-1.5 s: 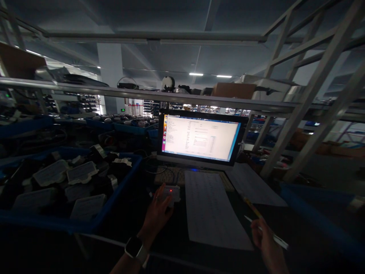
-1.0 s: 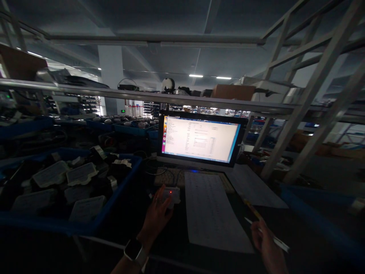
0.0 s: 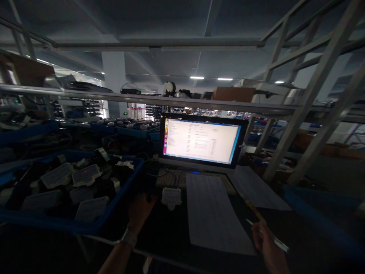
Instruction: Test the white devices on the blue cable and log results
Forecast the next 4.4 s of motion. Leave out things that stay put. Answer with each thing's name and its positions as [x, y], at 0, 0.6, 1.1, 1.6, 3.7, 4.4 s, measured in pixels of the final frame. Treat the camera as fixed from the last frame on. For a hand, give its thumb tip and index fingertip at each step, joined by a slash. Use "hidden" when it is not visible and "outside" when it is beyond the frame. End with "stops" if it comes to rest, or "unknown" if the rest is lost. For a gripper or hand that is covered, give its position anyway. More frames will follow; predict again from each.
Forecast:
white pen: [269, 236] [268, 235] [266, 234] [267, 235] [306, 237] [305, 237]
blue cable: [147, 174] [153, 163] [167, 163] [169, 163] [170, 170] [170, 171]
left hand: [154, 196]/[148, 202] [158, 187]/[156, 184] [166, 191]/[165, 186] [167, 191]/[165, 187] [166, 195]/[165, 189] [166, 195]/[166, 190]
right hand: [261, 219]/[253, 230] [262, 218]/[253, 230] [260, 219]/[252, 230] [260, 219]/[252, 230] [288, 230]/[288, 223] [288, 230]/[290, 223]

